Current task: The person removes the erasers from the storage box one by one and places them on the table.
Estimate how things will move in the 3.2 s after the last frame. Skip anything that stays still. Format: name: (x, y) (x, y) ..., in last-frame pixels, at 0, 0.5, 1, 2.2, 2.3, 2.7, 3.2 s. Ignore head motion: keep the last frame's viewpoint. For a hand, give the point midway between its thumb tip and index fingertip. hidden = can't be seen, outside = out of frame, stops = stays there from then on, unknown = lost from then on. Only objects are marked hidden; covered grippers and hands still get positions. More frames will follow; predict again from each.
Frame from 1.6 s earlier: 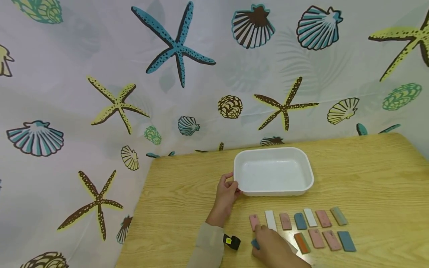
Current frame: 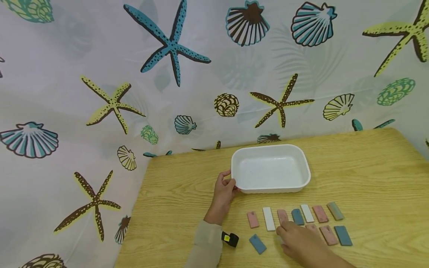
right hand: (278, 235) (277, 234) (279, 231) (250, 243) (250, 244) (255, 244) (252, 241)

